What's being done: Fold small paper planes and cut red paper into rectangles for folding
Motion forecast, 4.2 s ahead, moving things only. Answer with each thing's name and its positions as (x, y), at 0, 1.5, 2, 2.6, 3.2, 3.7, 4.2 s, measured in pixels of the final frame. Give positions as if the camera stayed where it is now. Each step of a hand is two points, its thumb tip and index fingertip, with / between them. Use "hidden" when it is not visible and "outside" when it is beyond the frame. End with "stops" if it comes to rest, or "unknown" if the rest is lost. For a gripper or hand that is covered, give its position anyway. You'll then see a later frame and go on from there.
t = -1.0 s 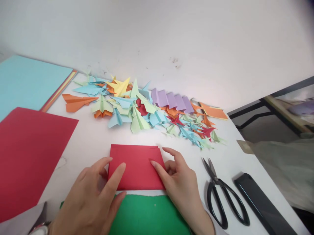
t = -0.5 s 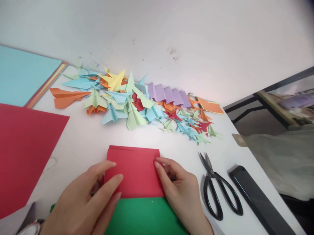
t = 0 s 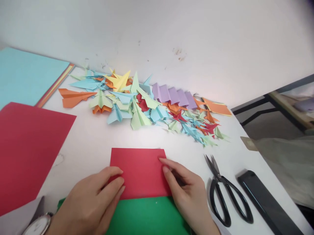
left hand: (117, 188)/(124, 180) (128, 194)/(135, 173) stops

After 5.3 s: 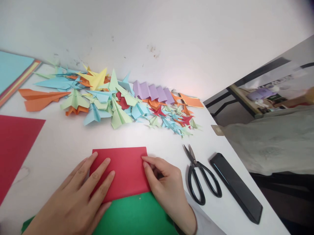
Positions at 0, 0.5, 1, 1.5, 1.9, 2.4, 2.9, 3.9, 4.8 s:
left hand: (109, 198)/(115, 174) (106, 200)/(114, 175) (109, 196)/(115, 175) (109, 197)/(115, 174) (110, 197)/(114, 173) (111, 200)/(111, 172) (108, 197)/(111, 174) (109, 197)/(109, 173) (114, 219)/(123, 182)
right hand: (147, 162)/(140, 159) (146, 162)/(139, 157) (143, 165)/(140, 160) (140, 169)/(139, 162) (139, 169)/(139, 161) (137, 171)/(139, 162) (130, 182)/(139, 161) stops

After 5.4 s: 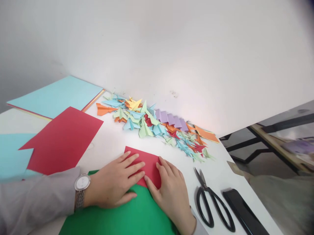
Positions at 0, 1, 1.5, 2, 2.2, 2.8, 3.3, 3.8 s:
small folded red paper: (142, 166) (141, 167) (141, 164) (140, 165) (141, 166) (142, 167) (141, 161) (138, 153)
left hand: (137, 195)/(147, 174) (134, 198)/(144, 181) (131, 196)/(143, 184) (129, 193)/(141, 183) (124, 189)/(135, 184) (116, 184)/(123, 180) (135, 174)/(133, 171) (133, 164)/(133, 164)
right hand: (148, 175)/(155, 165) (147, 173)/(155, 165) (143, 174)/(154, 163) (142, 175)/(156, 155) (145, 177)/(160, 154) (157, 176)/(167, 153) (144, 173)/(142, 169) (144, 163)/(139, 160)

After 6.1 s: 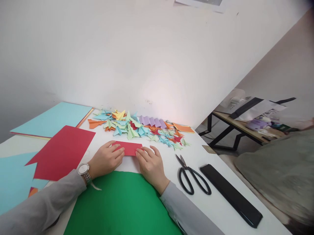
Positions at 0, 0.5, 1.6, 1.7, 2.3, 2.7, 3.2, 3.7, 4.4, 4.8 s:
small folded red paper: (127, 148) (135, 144) (122, 149) (123, 149) (123, 150) (124, 155) (125, 163) (124, 169) (125, 166) (120, 148)
left hand: (123, 154)/(125, 154) (114, 147)/(119, 147) (122, 142)/(125, 143) (122, 142)/(125, 143) (124, 145)/(126, 144) (126, 150)/(128, 149) (128, 156)/(125, 153) (128, 164)/(126, 160) (129, 159)/(129, 157) (124, 144)/(123, 143)
right hand: (140, 155)/(134, 153) (149, 151)/(143, 149) (136, 153)/(134, 156) (137, 152)/(135, 157) (135, 152)/(136, 158) (135, 156)/(137, 164) (138, 152)/(139, 163) (140, 150)/(139, 162) (137, 152)/(136, 162) (130, 157)/(134, 169)

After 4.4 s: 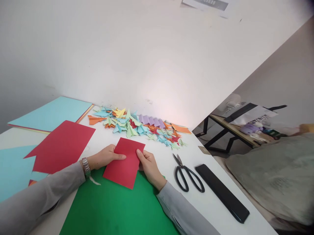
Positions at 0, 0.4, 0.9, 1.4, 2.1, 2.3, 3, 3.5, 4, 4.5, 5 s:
small folded red paper: (125, 163) (120, 144) (118, 140) (117, 141) (118, 139) (117, 138) (115, 137) (115, 137) (117, 139) (121, 143) (121, 144)
black-handled scissors: (183, 168) (183, 168) (183, 168) (180, 169) (150, 150) (151, 156) (146, 165) stops
left hand: (129, 156)/(128, 154) (124, 141)/(123, 140) (120, 137)/(119, 135) (119, 137)/(120, 135) (119, 137)/(120, 134) (118, 136)/(119, 133) (115, 134)/(116, 133) (115, 134)/(116, 132) (118, 136)/(119, 134) (124, 141)/(122, 137) (124, 143)/(124, 138)
right hand: (137, 149)/(135, 158) (130, 154)/(133, 166) (149, 148)/(146, 161) (180, 174)/(184, 167) (157, 156)/(148, 144) (153, 152)/(144, 151) (152, 157)/(133, 161) (153, 157)/(134, 160) (151, 156)/(133, 159) (150, 153)/(133, 147) (150, 153)/(135, 146)

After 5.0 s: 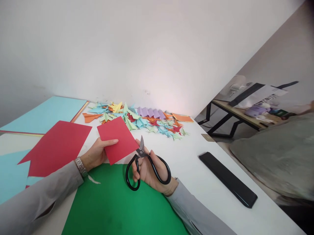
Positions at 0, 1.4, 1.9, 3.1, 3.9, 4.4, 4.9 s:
right hand: (149, 147)/(133, 141) (147, 153)/(132, 142) (148, 152)/(130, 145) (151, 149)/(130, 151) (155, 145)/(133, 156) (156, 146)/(137, 159) (156, 147)/(133, 150)

